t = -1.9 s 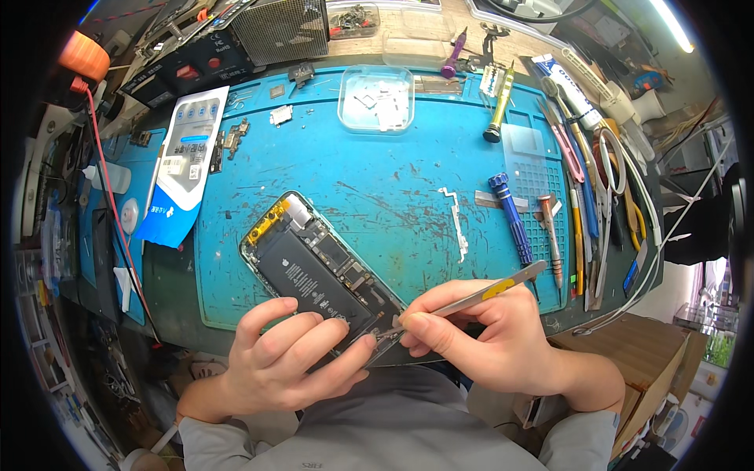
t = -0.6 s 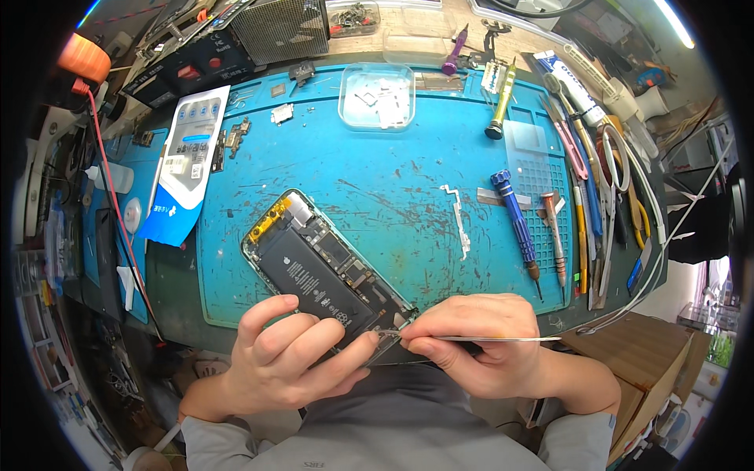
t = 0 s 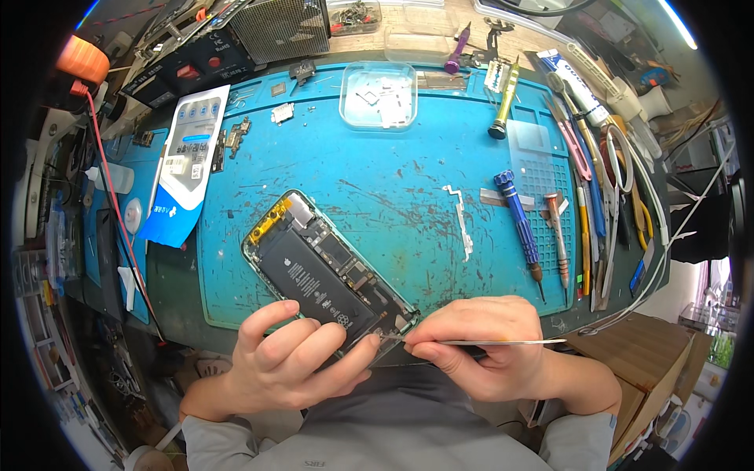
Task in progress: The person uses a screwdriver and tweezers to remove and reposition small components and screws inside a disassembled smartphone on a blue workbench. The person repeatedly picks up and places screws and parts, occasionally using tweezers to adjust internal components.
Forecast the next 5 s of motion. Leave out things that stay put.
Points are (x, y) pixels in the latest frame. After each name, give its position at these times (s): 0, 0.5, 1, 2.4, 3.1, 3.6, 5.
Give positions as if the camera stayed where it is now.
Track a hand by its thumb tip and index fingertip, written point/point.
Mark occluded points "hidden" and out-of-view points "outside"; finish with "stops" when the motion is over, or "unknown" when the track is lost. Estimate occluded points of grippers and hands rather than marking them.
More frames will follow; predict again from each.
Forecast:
silver and copper screwdriver: (558, 238) (558, 238) (558, 238) (558, 238) (558, 238) (560, 243) (501, 322)
left hand: (362, 371)/(369, 342) (364, 371)/(370, 342) (367, 374)/(373, 343) (366, 373)/(370, 342) (361, 365)/(370, 340) (341, 359)/(389, 268) (358, 347)/(311, 272)
right hand: (414, 348)/(415, 339) (414, 348)/(415, 339) (415, 346)/(417, 335) (414, 349)/(415, 340) (415, 346)/(414, 335) (575, 228)/(565, 205) (444, 311)/(441, 293)

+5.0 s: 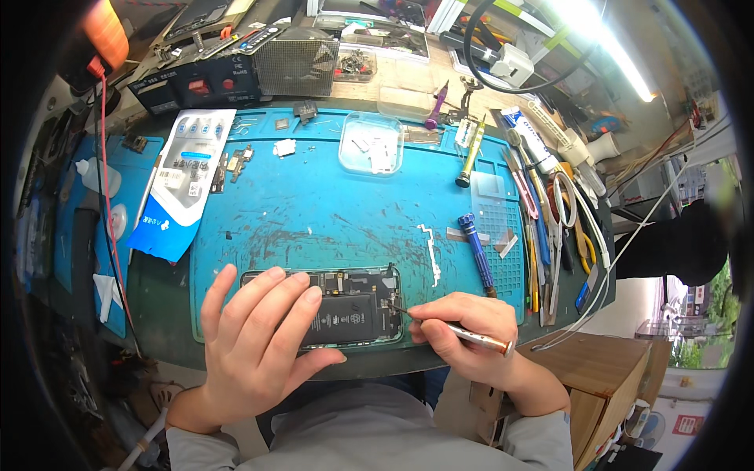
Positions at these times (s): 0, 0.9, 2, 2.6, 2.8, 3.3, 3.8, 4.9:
silver and copper screwdriver: (465, 334) (511, 235) (457, 184) (412, 193) (425, 189) (431, 196) (425, 199) hidden
left hand: (342, 361)/(304, 293) (229, 255)/(223, 226) (317, 226)/(328, 203) (329, 216)/(325, 207) (321, 195)/(321, 205) (318, 188)/(324, 215) (318, 192)/(322, 217) (356, 317)/(369, 304)
right hand: (417, 327)/(414, 312) (451, 251)/(510, 147) (450, 179)/(471, 132) (400, 196)/(423, 153) (421, 192)/(452, 150) (425, 202)/(462, 161) (415, 209)/(458, 143) (395, 330)/(390, 293)

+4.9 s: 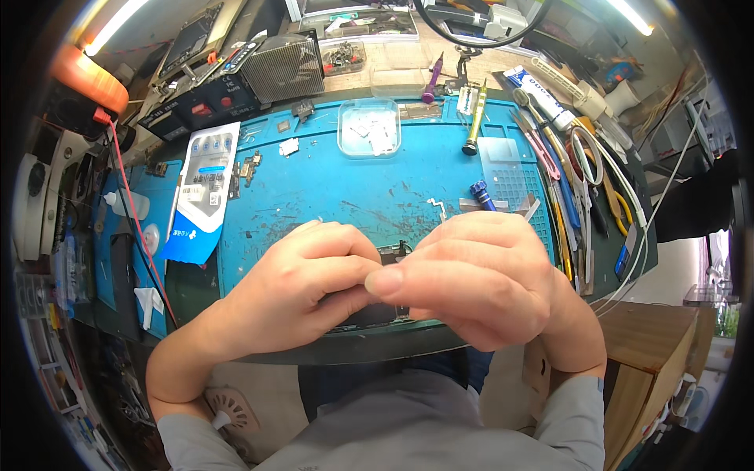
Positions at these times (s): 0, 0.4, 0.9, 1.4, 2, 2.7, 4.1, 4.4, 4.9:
silver and copper screwdriver: hidden hidden hidden hidden hidden hidden (441, 176) (415, 179) (416, 182)
left hand: (372, 298)/(383, 284) (379, 315)/(385, 308) (382, 316)/(383, 308) (384, 324)/(383, 312) (386, 322)/(389, 312) (308, 193)/(311, 184) (319, 195)/(322, 186) (325, 204)/(327, 194) (344, 220)/(340, 206)
right hand: (395, 306)/(376, 267) (394, 327)/(370, 305) (393, 332)/(367, 311) (386, 342)/(368, 333) (398, 357)/(365, 363) (415, 342)/(366, 324) (462, 176)/(482, 133) (424, 178)/(434, 143) (426, 182)/(443, 146)

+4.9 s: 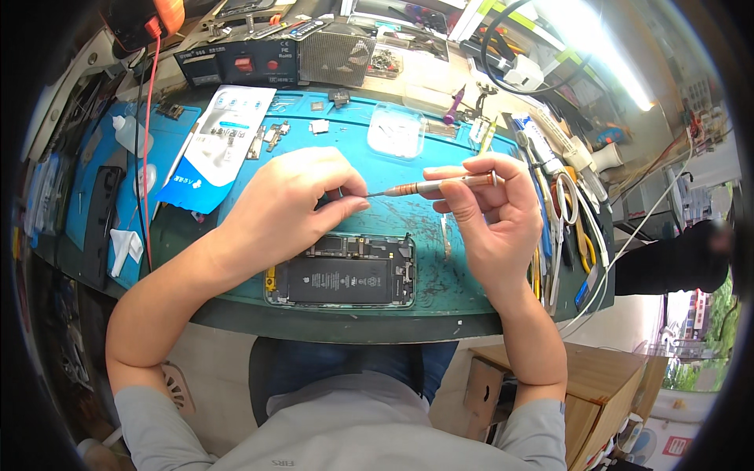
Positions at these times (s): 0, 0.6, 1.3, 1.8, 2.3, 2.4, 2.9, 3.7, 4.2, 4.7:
silver and copper screwdriver: (435, 186) (440, 193) (435, 206) (439, 200) (437, 203) (443, 203) (491, 182) (543, 187) (509, 225) (507, 222)
left hand: (354, 207)/(355, 193) (355, 210)/(350, 201) (354, 212)/(348, 201) (355, 214)/(352, 195) (353, 212)/(348, 201) (350, 210)/(347, 199) (348, 205)/(357, 195) (350, 191)/(356, 182) (274, 111)/(276, 95) (314, 133)/(302, 121)
right hand: (444, 187)/(463, 162) (440, 195)/(462, 169) (423, 212)/(441, 183) (435, 206)/(453, 180) (434, 209)/(449, 183) (440, 207)/(457, 180) (494, 185)/(519, 143) (545, 171)/(574, 138) (505, 206)/(513, 184) (513, 215)/(520, 194)

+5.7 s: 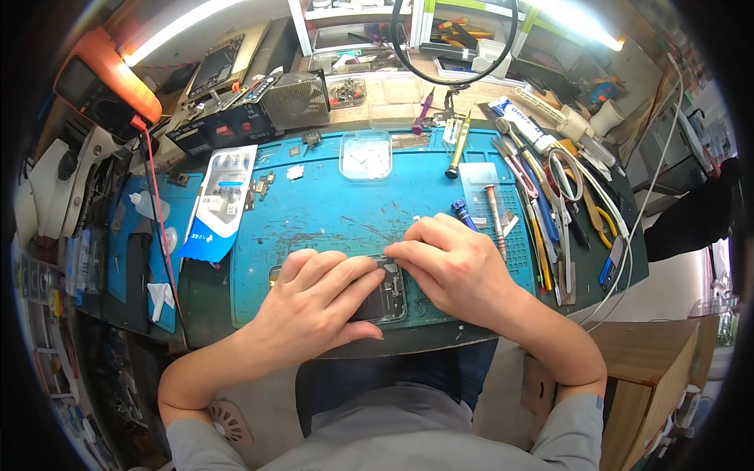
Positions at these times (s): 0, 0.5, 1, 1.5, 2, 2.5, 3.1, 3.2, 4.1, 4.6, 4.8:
left hand: (374, 336)/(374, 275) (381, 330)/(373, 271) (389, 330)/(378, 272) (384, 328)/(378, 271) (385, 326)/(378, 272) (325, 269)/(327, 237) (316, 144)/(301, 132) (312, 142)/(301, 133) (324, 142)/(320, 121) (319, 141)/(315, 123) (309, 142)/(305, 125)
right hand: (410, 264)/(400, 254) (426, 280)/(399, 254) (429, 282)/(406, 257) (428, 284)/(408, 258) (449, 253)/(425, 225) (498, 225)/(486, 202) (525, 250)/(519, 230) (525, 251)/(519, 231) (357, 218)/(361, 209) (415, 175)/(423, 172) (421, 179)/(421, 176)

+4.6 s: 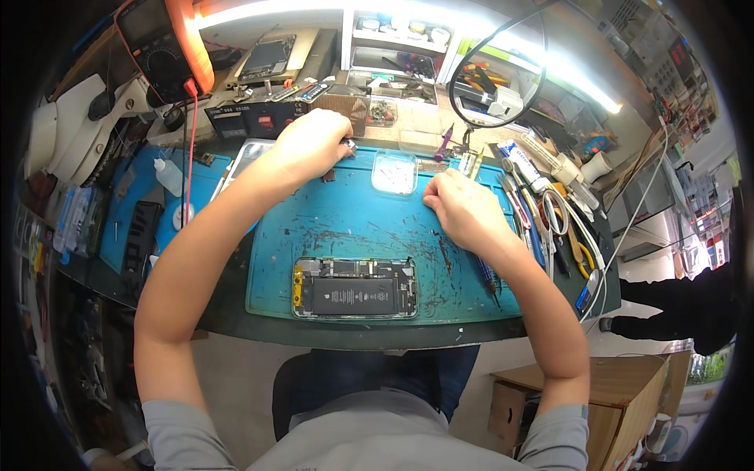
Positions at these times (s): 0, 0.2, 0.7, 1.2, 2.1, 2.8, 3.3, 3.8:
small black phone module: (349, 146) (342, 145) (369, 222) (381, 233) (396, 206) hidden hidden hidden
left hand: (347, 152)/(346, 135) (340, 151)/(337, 135) (355, 232)/(362, 211) (359, 249)/(378, 228) (371, 239)/(374, 197) (370, 294)/(385, 259) (376, 301)/(391, 266) (376, 301)/(391, 265)
right hand: (430, 196)/(436, 195) (433, 201)/(433, 199) (423, 198)/(427, 192) (433, 200)/(429, 197) (389, 230)/(391, 219) (448, 229)/(444, 213) (440, 245)/(437, 237) (436, 250)/(434, 243)

